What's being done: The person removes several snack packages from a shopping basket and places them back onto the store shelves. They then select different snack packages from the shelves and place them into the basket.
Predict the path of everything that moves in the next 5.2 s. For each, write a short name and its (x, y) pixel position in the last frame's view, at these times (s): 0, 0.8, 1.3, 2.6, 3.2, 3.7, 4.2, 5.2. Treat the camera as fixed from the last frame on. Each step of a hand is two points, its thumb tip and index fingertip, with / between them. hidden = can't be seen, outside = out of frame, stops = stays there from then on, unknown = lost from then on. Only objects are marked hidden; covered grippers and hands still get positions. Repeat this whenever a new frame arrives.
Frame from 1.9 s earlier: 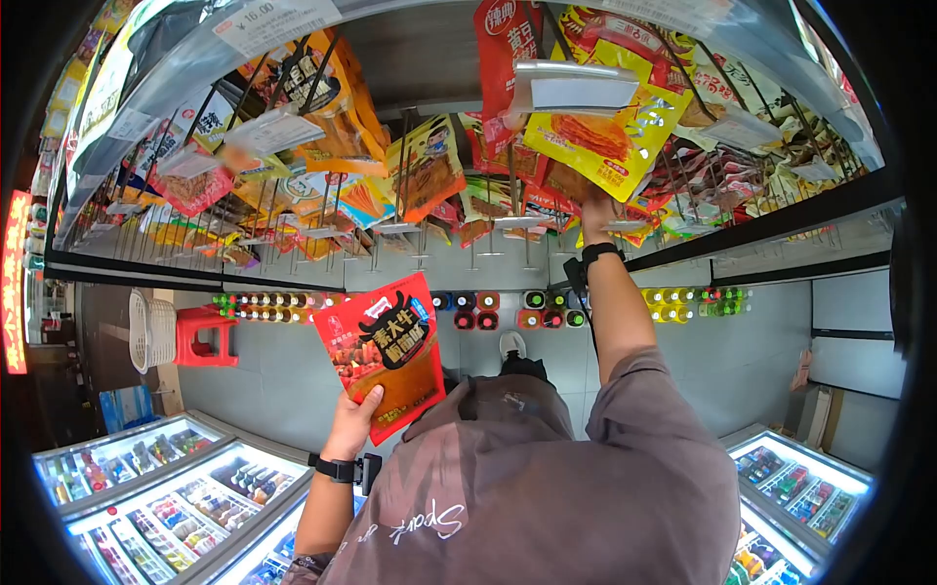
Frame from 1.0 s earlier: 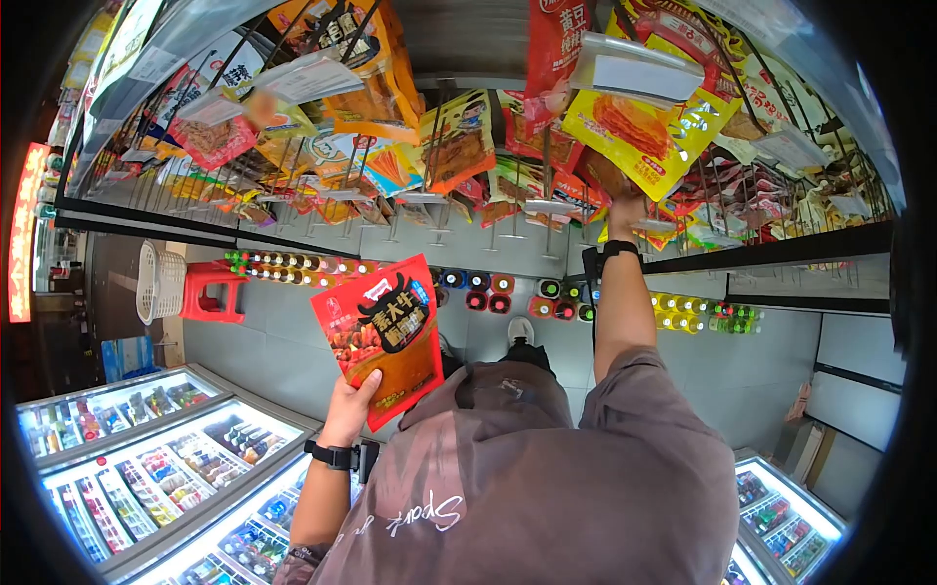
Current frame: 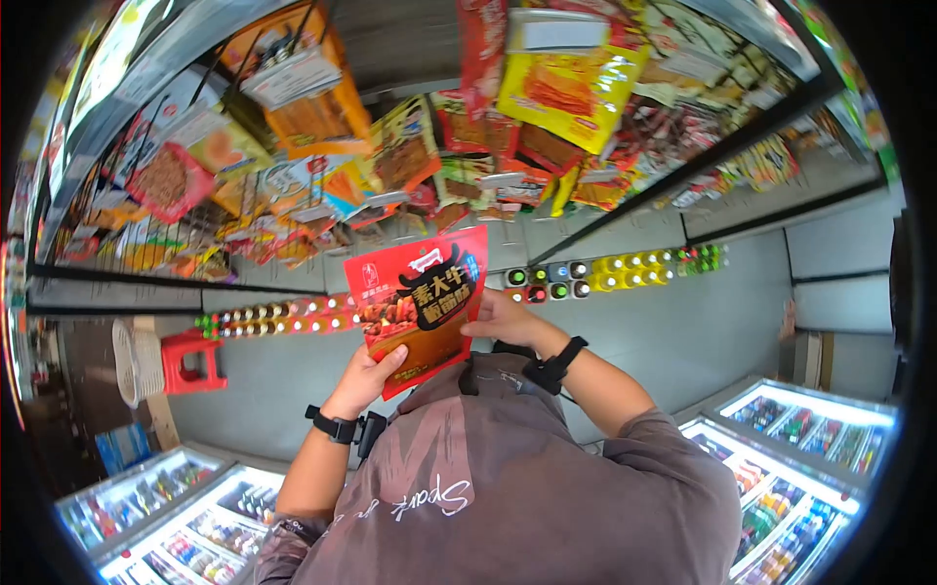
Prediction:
red snack pack with black bull logo: (420, 309) (536, 205) (530, 206) (545, 215) (544, 152) (530, 143) hidden hidden
left hand: (402, 349)/(409, 331) (398, 358)/(404, 342) (387, 363)/(391, 355) (362, 404)/(366, 401) (369, 415)/(373, 410) (383, 428)/(386, 424) (352, 447)/(355, 442) (274, 506)/(280, 504)
right hand: (466, 315)/(457, 296) (553, 227)/(556, 214) (558, 216)/(558, 206) (568, 212)/(572, 205) (553, 154)/(574, 147) (530, 160)/(547, 141) (518, 345)/(520, 343) (238, 374)/(244, 373)

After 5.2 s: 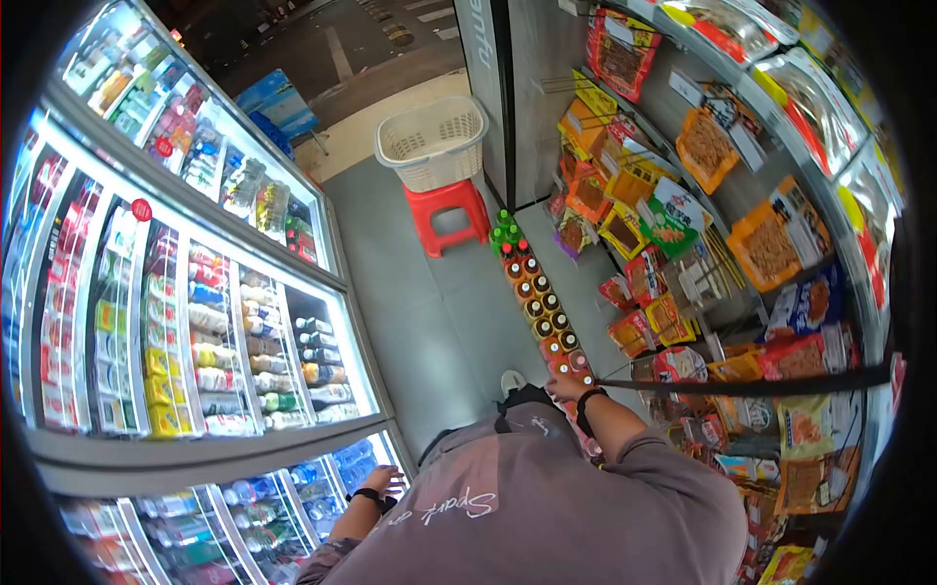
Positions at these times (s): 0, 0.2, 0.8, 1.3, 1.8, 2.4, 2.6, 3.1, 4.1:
beige shopping basket with grey handles: (432, 142) (432, 142) (432, 142) (432, 142) (432, 140) (410, 143) (414, 167) (454, 256) (473, 227)
left hand: (395, 467)/(397, 465) (377, 406)/(380, 404) (344, 258)/(348, 261) (357, 162)/(355, 167) (377, 146)/(376, 153) (384, 106)/(400, 109) (388, 120)/(409, 128) (426, 190)/(443, 201) (459, 170)/(470, 173)
right hand: (548, 385)/(548, 387) (538, 328)/(540, 330) (486, 218)/(489, 223) (481, 128)/(496, 133) (463, 126)/(474, 127) (387, 134)/(393, 139) (373, 162)/(384, 167) (405, 311)/(411, 312) (652, 314)/(678, 324)

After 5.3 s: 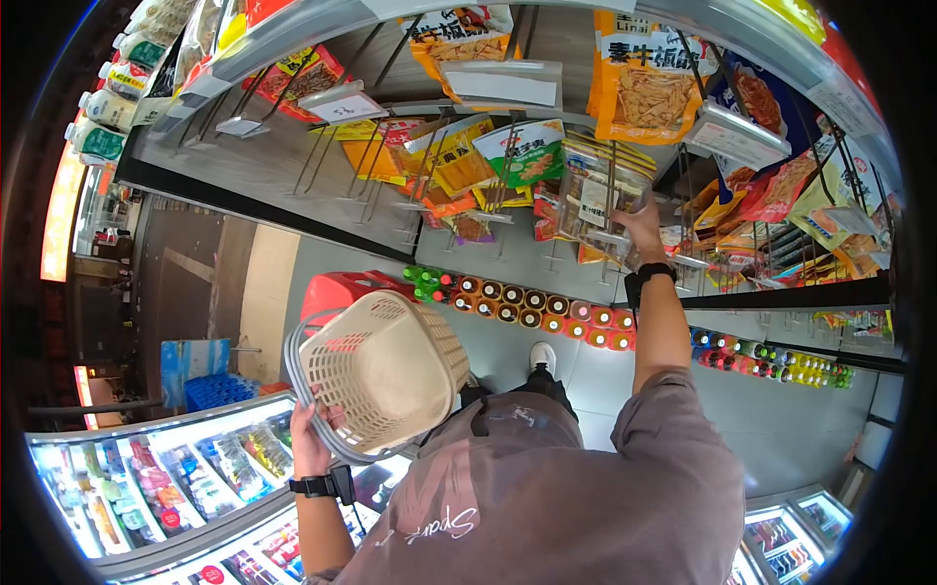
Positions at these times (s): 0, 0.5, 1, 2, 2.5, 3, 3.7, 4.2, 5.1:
beige shopping basket with grey handles: (379, 373) (394, 366) (369, 363) (356, 363) (347, 364) (324, 381) (324, 370) (332, 362) (332, 352)
clear snack packs with gold trim: (603, 197) (598, 220) (588, 268) (537, 353) (369, 344) (349, 351) (306, 376) (332, 360) (334, 342)
left hand: (311, 404)/(316, 389) (320, 390)/(330, 373) (309, 388)/(318, 370) (308, 380)/(316, 360) (305, 379)/(314, 359) (301, 396)/(312, 369) (282, 392)/(293, 369) (262, 388)/(272, 371) (255, 374)/(267, 360)
right hand: (608, 212)/(634, 186) (608, 231)/(634, 203) (602, 275)/(628, 243) (553, 362)/(570, 323) (370, 360)/(397, 304) (350, 368)/(379, 353) (431, 316)/(436, 311) (554, 196)/(579, 177) (545, 159)/(572, 132)

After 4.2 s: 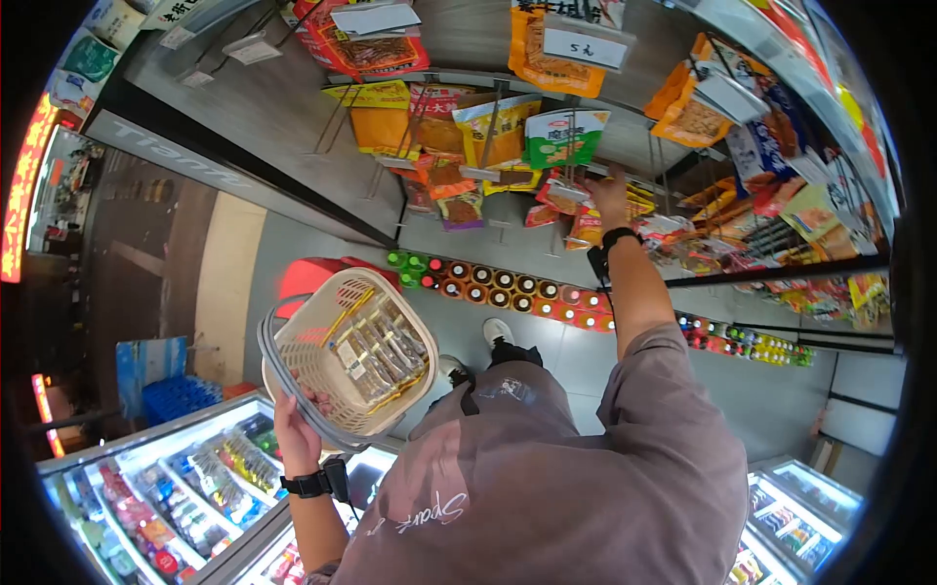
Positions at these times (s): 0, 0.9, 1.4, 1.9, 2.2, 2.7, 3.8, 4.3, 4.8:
beige shopping basket with grey handles: (351, 355) (355, 335) (343, 341) (324, 353) (304, 356) (284, 362) (328, 336) (343, 339) (320, 324)
clear snack packs with gold trim: (378, 351) (377, 329) (367, 339) (346, 360) (324, 357) hidden (362, 304) (386, 315) (369, 302)
green and white snack packs: (564, 139) (564, 138) (557, 155) (545, 254) (528, 300) (343, 316) (340, 343) (359, 347) (333, 332)
yellow spicy slice packs with silver edges: (495, 132) (495, 132) (495, 132) (495, 132) (495, 132) (495, 132) (501, 135) (495, 141) (471, 250)
left hand: (291, 396)/(296, 372) (281, 378)/(289, 359) (280, 377)/(287, 356) (279, 371)/(286, 353) (277, 362)/(283, 341) (275, 360)/(285, 332) (268, 388)/(274, 367) (273, 385)/(279, 365) (268, 353)/(275, 334)
right hand: (587, 182)/(609, 167) (577, 147)/(602, 125) (571, 170)/(577, 169) (579, 245)/(576, 242) (568, 282)/(566, 279) (367, 321)/(362, 303) (514, 149)/(542, 121) (505, 168)/(511, 158) (493, 256)/(493, 234)

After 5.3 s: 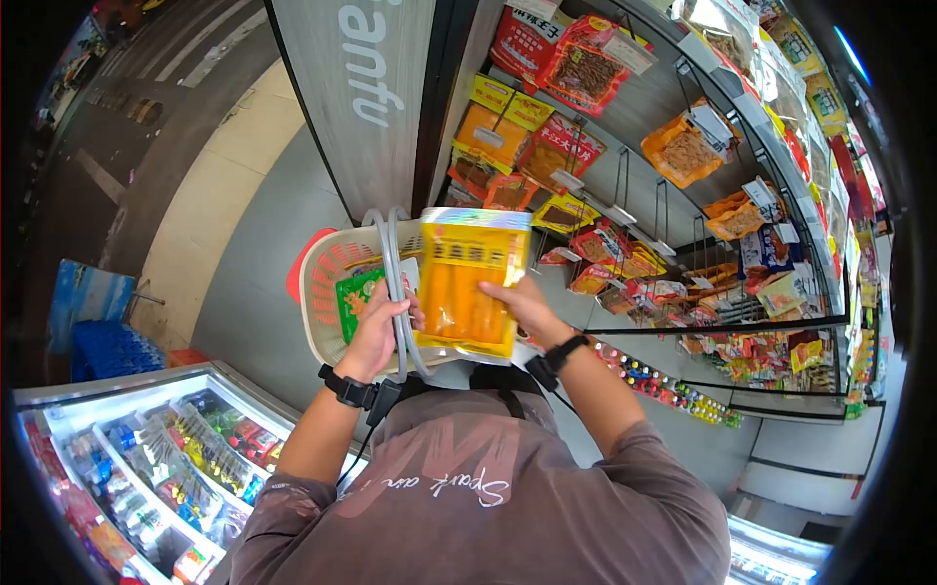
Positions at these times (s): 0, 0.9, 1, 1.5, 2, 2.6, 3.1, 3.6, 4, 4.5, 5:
beige shopping basket with grey handles: (392, 300) (409, 259) (418, 247) (416, 241) (360, 268) (303, 292) (309, 290) (329, 233) (329, 230) (316, 252) (301, 253)
green and white snack packs: (369, 297) (370, 280) (375, 274) (373, 274) (329, 262) (256, 289) hidden hidden hidden hidden hidden
yellow spicy slice packs with silver edges: (470, 284) (404, 274) (403, 270) (399, 266) (377, 272) (358, 280) (343, 286) (341, 255) (345, 256) (341, 255) (329, 251)
red-bordered spicy slice pack: (559, 155) (559, 155) (559, 155) (557, 172) (534, 237) (353, 266) (291, 291) (307, 254) (311, 255) (304, 268) (287, 269)
large yellow and orange snack packs: (498, 124) (498, 124) (498, 124) (498, 124) (498, 124) (498, 124) (498, 124) (498, 124) (500, 125) (485, 161) (461, 209)
left hand: (403, 302)/(408, 279) (335, 290)/(335, 275) (335, 286)/(332, 272) (325, 273)/(328, 265) (309, 268)/(322, 255) (289, 286)/(305, 273) (282, 290)/(292, 275) (265, 277)/(271, 271) (265, 271)/(273, 267) (280, 255)/(287, 255) (282, 238)/(289, 238)
right hand: (485, 288)/(482, 274) (572, 195)/(593, 191) (571, 178)/(596, 174) (566, 181)/(565, 182) (560, 234)/(558, 228) (380, 281)/(377, 271) (470, 251)/(469, 250) (525, 147)/(534, 145) (509, 144)/(518, 144) (511, 169)/(512, 169) (500, 209)/(500, 201)

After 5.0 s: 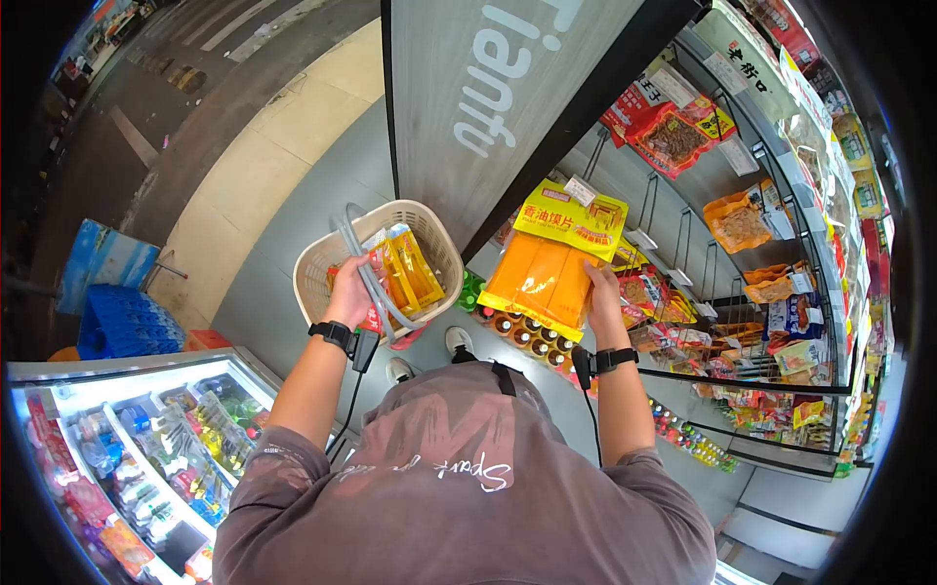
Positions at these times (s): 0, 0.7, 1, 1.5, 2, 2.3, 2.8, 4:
beige shopping basket with grey handles: (378, 272) (368, 281) (371, 277) (372, 275) (374, 292) (374, 278) (379, 275) (383, 265)
yellow spicy slice packs with silver edges: (406, 272) (401, 271) (401, 269) (402, 265) (403, 263) (403, 261) (410, 255) (408, 245)
red-bordered spicy slice pack: (366, 290) (348, 295) (345, 293) (346, 291) (343, 302) hidden hidden hidden
large yellow and orange snack packs: (555, 259) (475, 259) (492, 256) (503, 267) (390, 272) (359, 278) (366, 275) (359, 281)
left hand: (365, 256)/(369, 256) (368, 282)/(366, 267) (387, 270)/(386, 257) (393, 257)/(388, 261) (313, 330)/(306, 321) (315, 332)/(306, 325) (333, 340)/(318, 334) (353, 438)/(350, 434)
right hand: (588, 263)/(585, 254) (511, 268)/(510, 255) (527, 270)/(528, 255) (534, 283)/(537, 266) (409, 275)/(410, 267) (412, 269)/(422, 248) (465, 269)/(464, 249) (379, 277)/(380, 241)

